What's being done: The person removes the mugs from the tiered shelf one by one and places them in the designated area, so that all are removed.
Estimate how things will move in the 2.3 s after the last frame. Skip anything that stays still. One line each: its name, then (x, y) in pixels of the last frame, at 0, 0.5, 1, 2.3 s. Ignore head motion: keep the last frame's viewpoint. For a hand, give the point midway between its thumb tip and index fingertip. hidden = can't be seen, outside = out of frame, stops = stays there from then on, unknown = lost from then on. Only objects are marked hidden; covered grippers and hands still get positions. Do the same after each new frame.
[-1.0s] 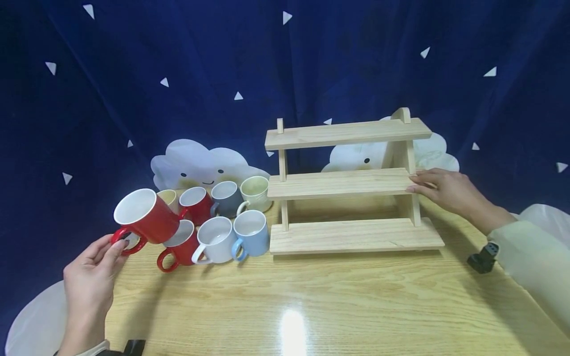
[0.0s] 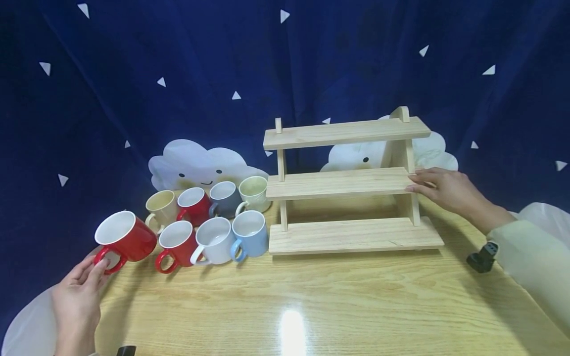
red mug with white interior: (126, 237) (135, 245) (143, 247) (149, 249)
left hand: (110, 255) (120, 263) (129, 264) unknown

